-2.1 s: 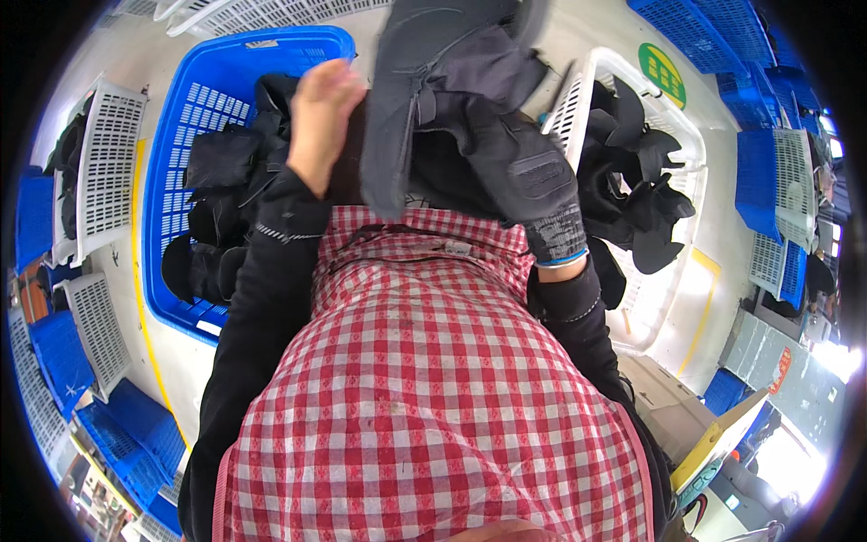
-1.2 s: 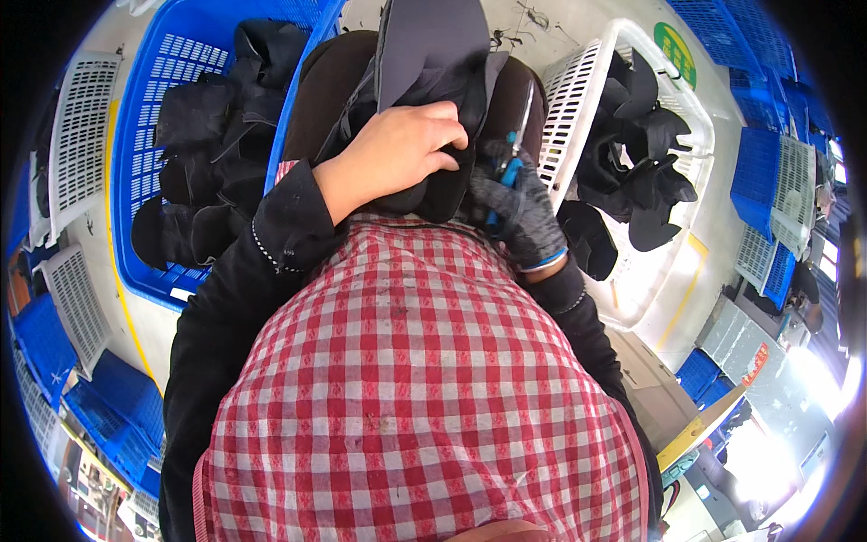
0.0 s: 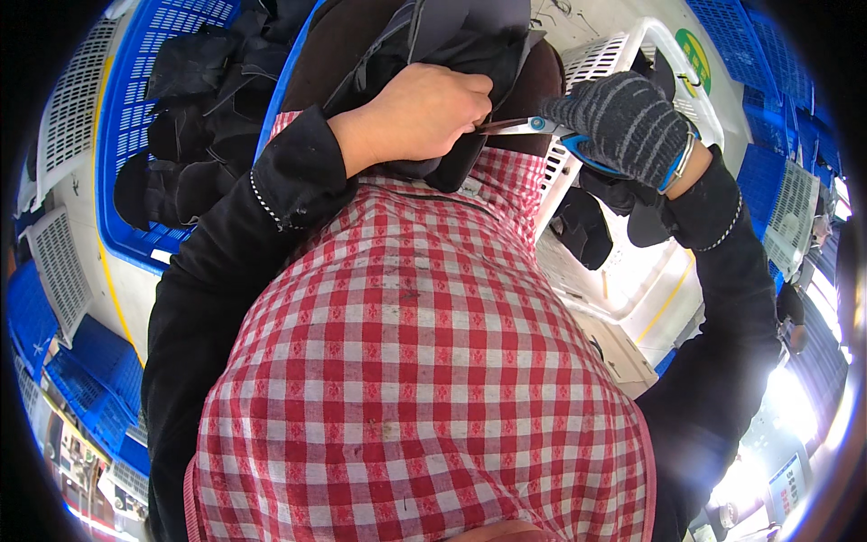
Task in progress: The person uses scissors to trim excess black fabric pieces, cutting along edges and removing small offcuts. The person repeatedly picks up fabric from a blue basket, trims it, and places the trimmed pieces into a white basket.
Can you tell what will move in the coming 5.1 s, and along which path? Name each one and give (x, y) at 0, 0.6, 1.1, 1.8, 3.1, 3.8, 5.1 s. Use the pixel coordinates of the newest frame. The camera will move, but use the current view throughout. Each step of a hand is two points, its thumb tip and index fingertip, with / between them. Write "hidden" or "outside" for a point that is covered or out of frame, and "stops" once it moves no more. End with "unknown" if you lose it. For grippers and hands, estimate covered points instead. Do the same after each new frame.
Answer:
black fabric shoe upper: (454, 61) (447, 68) (414, 74) (463, 151) (491, 142) (489, 133) (489, 127)
blue-handled scissors: (539, 125) (547, 104) (697, 14) (497, 22) (537, 59) stops
left hand: (469, 122)/(466, 121) (463, 100)/(447, 93) (297, 34)/(296, 22) (476, 104)/(438, 92) (474, 51)/(474, 44) (472, 41)/(478, 37) (501, 23)/(488, 12)
right hand: (580, 129)/(560, 98) (582, 120)/(563, 91) (648, 14)/(652, 5) (490, 83)/(485, 44) (604, 85)/(583, 49) (598, 79)/(584, 54) (577, 80)/(584, 75)

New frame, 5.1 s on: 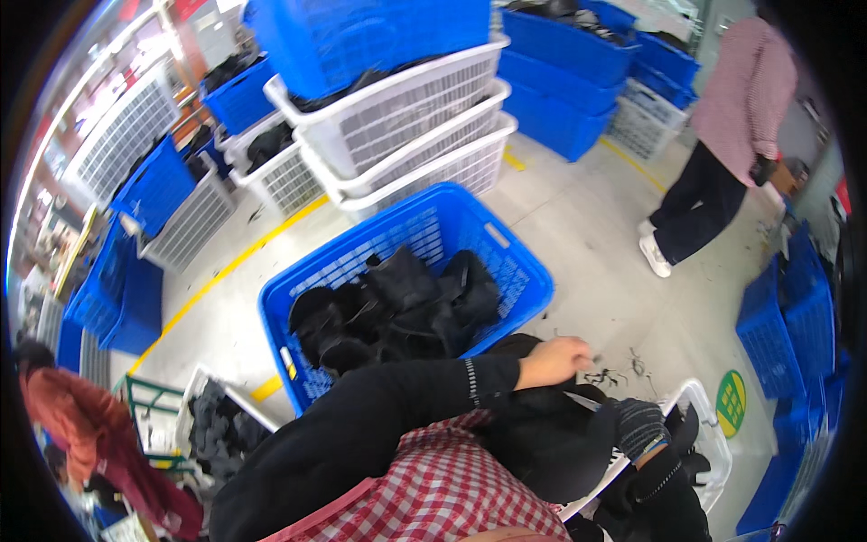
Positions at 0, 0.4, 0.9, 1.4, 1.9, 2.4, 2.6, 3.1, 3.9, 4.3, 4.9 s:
black fabric shoe upper: (549, 434) (510, 423) (564, 355) (576, 359) (593, 377) (560, 391) (552, 388) (550, 397) (548, 396) (547, 390) (569, 389)
blue-handled scissors: (593, 404) (593, 425) (638, 441) (633, 431) (615, 423) (599, 418) (575, 421) (553, 453) (554, 447) (550, 444) (622, 413)
left hand: (582, 373)/(579, 364) (534, 375)/(536, 344) (530, 296)/(530, 289) (549, 303)/(547, 303) (557, 449)/(595, 415) (547, 401)/(570, 331) (539, 405)/(562, 338) (536, 412)/(559, 350) (540, 412)/(560, 347) (536, 396)/(548, 334) (546, 417)/(586, 384)
right hand: (612, 416)/(618, 413) (578, 438)/(583, 428) (615, 445)/(621, 434) (613, 440)/(616, 432) (578, 437)/(603, 420) (555, 436)/(578, 412) (547, 441)/(561, 417) (538, 473)/(546, 451) (535, 464)/(550, 442) (539, 463)/(550, 442) (598, 418)/(614, 407)

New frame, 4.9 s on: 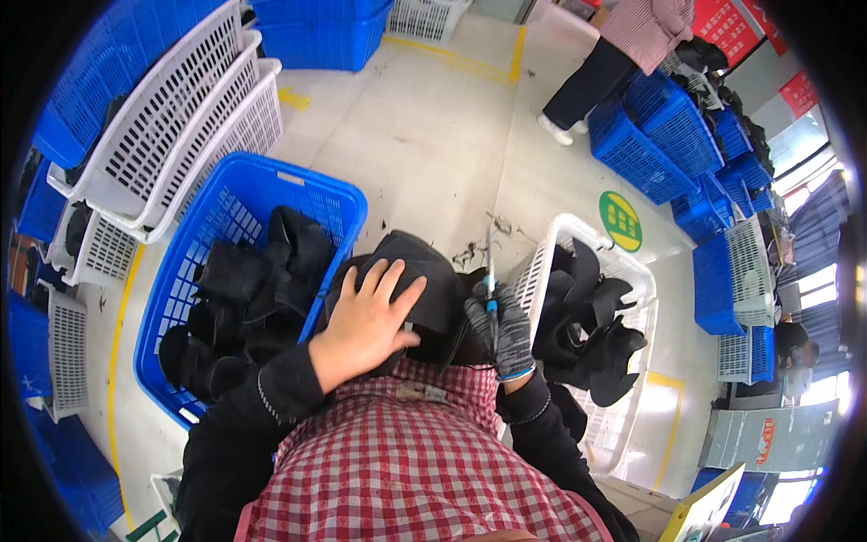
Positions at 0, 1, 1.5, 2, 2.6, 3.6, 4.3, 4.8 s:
blue-handled scissors: (490, 285) (466, 342) (461, 353) (456, 341) (455, 331) (446, 329) (445, 328) (439, 338)
left hand: (409, 330)/(427, 277) (380, 312)/(404, 285) (378, 305)/(400, 277) (378, 306)/(400, 278) (382, 305)/(402, 277) (385, 307)/(401, 280) (373, 306)/(392, 280) (355, 313)/(379, 296)
right hand: (467, 302)/(478, 282) (465, 380)/(464, 351) (463, 380)/(456, 367) (458, 369)/(451, 353) (457, 357)/(450, 340) (456, 343)/(443, 339) (448, 347)/(444, 342) (441, 359)/(435, 352)

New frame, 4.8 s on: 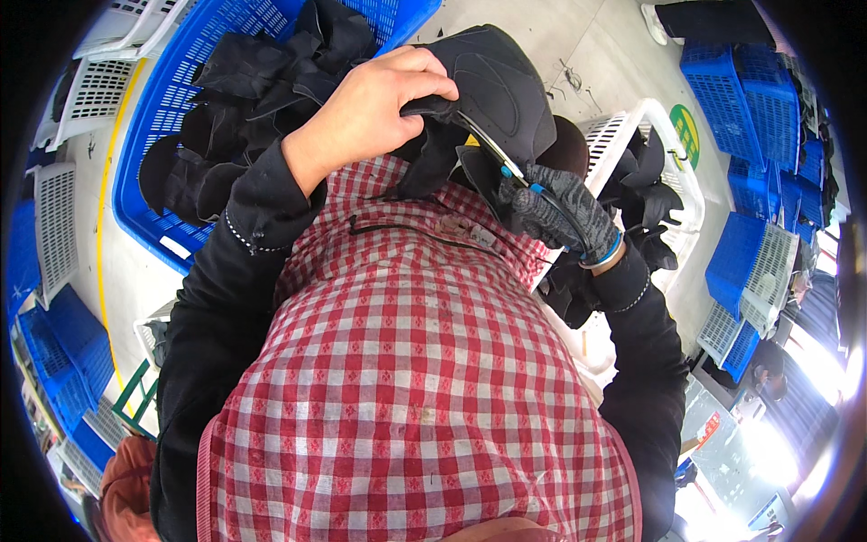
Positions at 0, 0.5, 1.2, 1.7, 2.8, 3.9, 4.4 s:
black fabric shoe upper: (481, 106) (486, 106) (479, 106) (470, 108) (488, 117) (478, 189) (456, 172)
blue-handled scissors: (512, 169) (512, 169) (505, 164) (480, 172) (558, 113) (594, 128) (532, 114)
left hand: (406, 109)/(449, 93) (410, 109)/(454, 90) (400, 105)/(443, 95) (396, 104)/(433, 100) (444, 90)/(429, 87) (478, 77)/(473, 72) (454, 73)/(451, 74)
right hand: (510, 197)/(497, 184) (522, 192)/(497, 188) (508, 186)/(495, 182) (487, 208)/(484, 178) (518, 116)/(526, 113) (611, 140)/(603, 111) (545, 136)/(537, 97)

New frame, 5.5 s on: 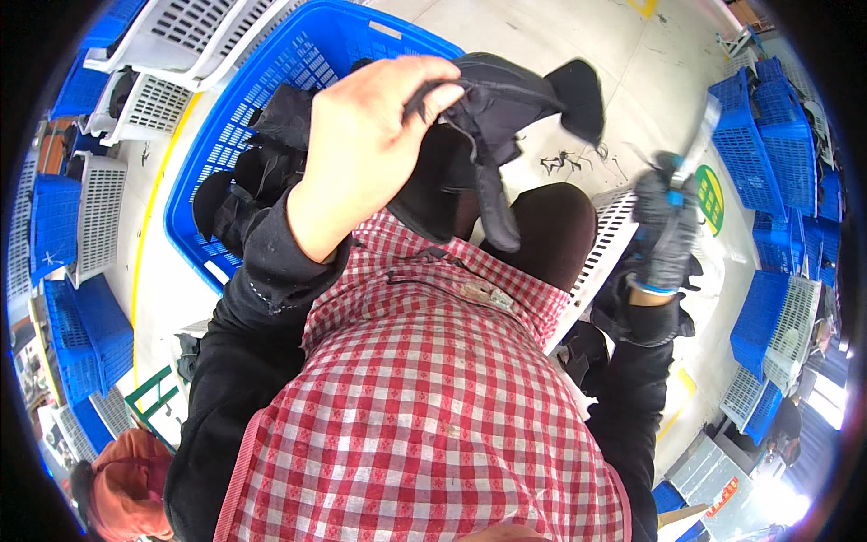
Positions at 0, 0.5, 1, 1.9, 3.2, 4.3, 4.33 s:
black fabric shoe upper: (488, 129) (477, 243) (501, 236) (502, 245) (549, 44) outside outside
blue-handled scissors: (684, 169) (590, 132) (569, 191) (553, 200) (603, 93) outside outside
left hand: (450, 94)/(441, 75) (465, 135)/(461, 131) (495, 130)/(485, 132) (495, 144)/(484, 146) (581, 76)/(572, 29) outside outside
right hand: (653, 174)/(657, 159) (584, 162)/(596, 128) (622, 208)/(607, 174) (618, 220)/(613, 186) (572, 115)/(585, 94) outside outside

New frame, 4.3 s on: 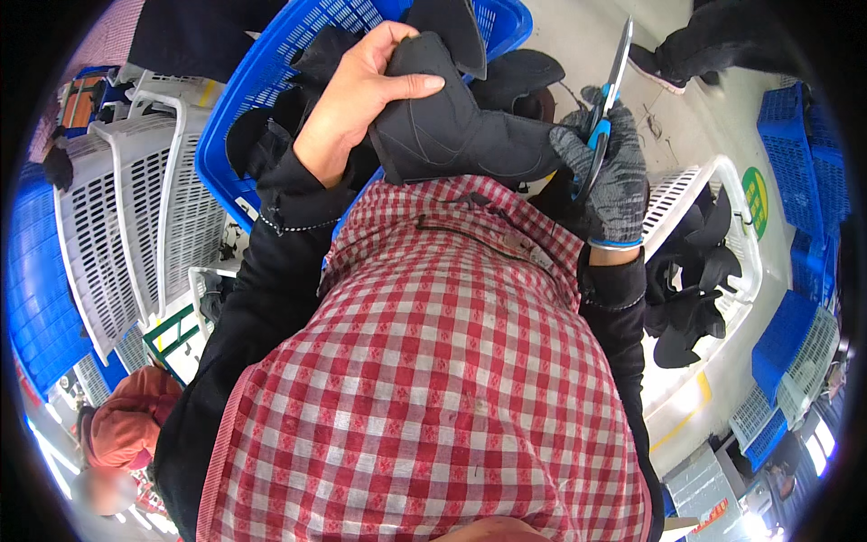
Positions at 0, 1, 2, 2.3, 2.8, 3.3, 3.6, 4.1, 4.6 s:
black fabric shoe upper: (454, 111) (491, 105) (501, 106) (498, 101) (506, 96) (523, 83) (519, 81) (547, 86) (564, 92)
blue-handled scissors: (608, 102) (564, 144) (540, 174) (539, 171) (548, 172) (607, 144) (584, 150) (596, 158) (612, 174)
left hand: (437, 87)/(429, 46) (510, 76)/(512, 58) (503, 126)/(511, 101) (502, 122)/(510, 100) (518, 135)/(527, 113) (548, 91)/(562, 71) (553, 93)/(561, 76) (565, 111)/(579, 91) (577, 120)/(591, 106)
right hand: (556, 138)/(584, 99) (548, 181)/(540, 149) (520, 209)/(547, 173) (520, 209)/(547, 173) (529, 203)/(551, 169) (586, 181)/(572, 151) (597, 179)/(557, 161) (614, 187)/(569, 170) (603, 206)/(590, 179)

